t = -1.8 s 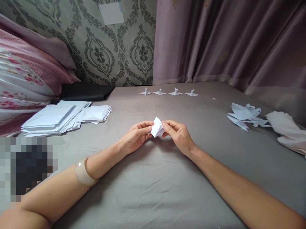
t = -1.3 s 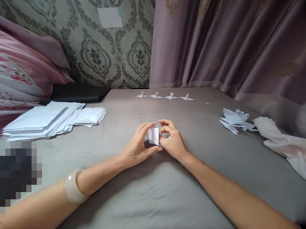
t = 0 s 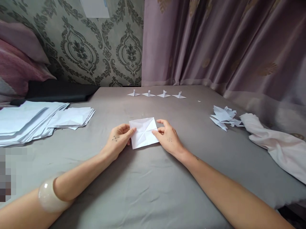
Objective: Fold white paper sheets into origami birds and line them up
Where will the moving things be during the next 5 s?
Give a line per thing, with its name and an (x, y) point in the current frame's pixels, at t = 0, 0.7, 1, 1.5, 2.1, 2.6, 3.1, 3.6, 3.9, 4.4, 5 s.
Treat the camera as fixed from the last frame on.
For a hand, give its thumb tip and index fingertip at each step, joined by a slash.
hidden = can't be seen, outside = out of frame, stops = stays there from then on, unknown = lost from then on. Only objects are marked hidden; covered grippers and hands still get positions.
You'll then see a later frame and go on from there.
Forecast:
white origami paper: (144, 132) (144, 131) (143, 132) (145, 129) (147, 129) (148, 129) (147, 129) (149, 127) stops
left hand: (138, 128)/(136, 131) (142, 140)/(143, 137) (144, 145)/(143, 141) (144, 136)/(142, 139) (148, 134)/(142, 137) (149, 136)/(141, 136) unknown
right hand: (154, 131)/(155, 122) (157, 137)/(148, 136) (154, 142)/(152, 142) (156, 136)/(155, 140) (156, 136)/(157, 140) (161, 136)/(157, 136) (160, 139)/(149, 138) (160, 140)/(150, 143) (163, 141)/(153, 144) (170, 139)/(162, 144) (164, 134)/(160, 136)

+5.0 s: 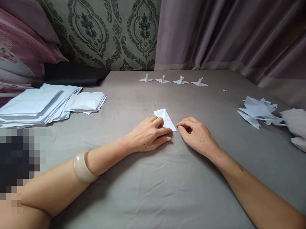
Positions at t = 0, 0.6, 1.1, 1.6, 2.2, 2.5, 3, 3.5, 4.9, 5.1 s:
white origami paper: (165, 120) (163, 112) (163, 118) (164, 117) (164, 117) (165, 117) (169, 117) (169, 118) (167, 121) (167, 121)
left hand: (169, 138)/(172, 132) (158, 123)/(163, 114) (163, 129)/(161, 130) (166, 125)/(161, 125) (156, 116)/(155, 113) (162, 124)/(161, 124) (165, 132)/(169, 130) (171, 138)/(174, 131) (166, 133)/(160, 136) (165, 129)/(162, 132)
right hand: (181, 127)/(176, 129) (180, 124)/(172, 123) (177, 129)/(175, 131) (175, 128)/(175, 129) (178, 132)/(167, 128) (177, 132)/(167, 129) (184, 135)/(172, 134) (192, 130)/(183, 133) (177, 133)/(177, 135) (178, 130)/(176, 133)

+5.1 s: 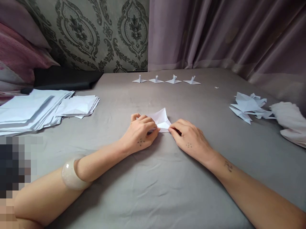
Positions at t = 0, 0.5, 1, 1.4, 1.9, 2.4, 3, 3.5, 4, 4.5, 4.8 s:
left hand: (158, 128)/(155, 132) (147, 126)/(158, 119) (160, 131)/(162, 131) (163, 136)/(166, 134) (168, 142)/(173, 133) (163, 134)/(163, 134) (156, 131)/(157, 134) (162, 130)/(157, 132) (152, 125)/(152, 118) (162, 135)/(164, 134) (164, 139)/(164, 136)
right hand: (171, 129)/(170, 132) (173, 133)/(165, 134) (176, 136)/(170, 140) (184, 138)/(174, 142) (189, 133)/(179, 136) (171, 129)/(173, 130) (176, 129)/(173, 134) (172, 130)/(173, 133) (172, 134)/(164, 134) (177, 138)/(168, 141) (181, 139)/(172, 142)

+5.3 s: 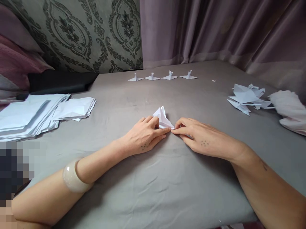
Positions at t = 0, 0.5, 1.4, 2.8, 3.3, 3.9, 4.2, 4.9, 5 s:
white origami paper: (163, 118) (162, 118) (156, 119) (162, 121) (162, 127) (158, 132) (161, 131) (145, 107) (144, 106)
left hand: (165, 136)/(171, 130) (158, 125)/(158, 121) (148, 111)/(150, 114) (157, 122)/(156, 120) (159, 124)/(157, 125) (160, 124)/(153, 127) (163, 129)/(160, 121) (145, 109)/(143, 110) (145, 109)/(143, 110)
right hand: (183, 135)/(174, 141) (183, 130)/(176, 135) (165, 123)/(173, 115) (167, 121)/(168, 119) (166, 123)/(167, 122) (161, 127)/(158, 125) (162, 126)/(161, 123) (147, 115)/(148, 112) (142, 106)/(143, 107)

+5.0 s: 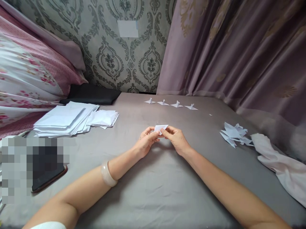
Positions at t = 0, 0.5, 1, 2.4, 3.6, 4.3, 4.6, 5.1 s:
white origami paper: (161, 129) (162, 131) (166, 134) (161, 137) (160, 136) (160, 135) (162, 134) (162, 130)
left hand: (161, 132)/(158, 131) (162, 132)/(161, 137) (166, 134)/(163, 136) (157, 135)/(158, 136) (156, 133)/(159, 135) (157, 135)/(157, 135) (160, 132)/(159, 133) (161, 127)/(158, 125)
right hand: (161, 130)/(159, 130) (161, 128)/(159, 129) (166, 126)/(163, 131) (165, 136)/(163, 136) (164, 134)/(161, 134) (167, 136)/(164, 137) (165, 132)/(164, 128) (164, 130)/(164, 130)

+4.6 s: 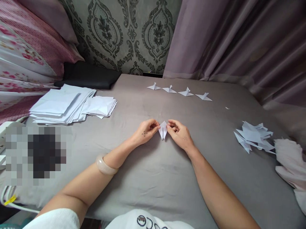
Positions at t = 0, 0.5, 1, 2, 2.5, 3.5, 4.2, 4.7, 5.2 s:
white origami paper: (163, 130) (163, 127) (163, 121) (161, 132) (161, 132) (161, 132) (161, 132) (163, 123) (165, 130)
left hand: (160, 128)/(159, 129) (162, 124)/(159, 119) (163, 126)/(163, 124) (154, 135)/(160, 132) (158, 129)/(158, 131) (158, 129)/(159, 129) (160, 131)/(159, 128) (162, 125)/(160, 125) (165, 128)/(164, 124)
right hand: (167, 128)/(167, 122) (165, 128)/(165, 126) (164, 126)/(163, 124) (167, 136)/(163, 134) (165, 131)/(165, 134) (166, 130)/(166, 131) (164, 130)/(165, 130) (165, 126)/(166, 122) (167, 128)/(166, 127)

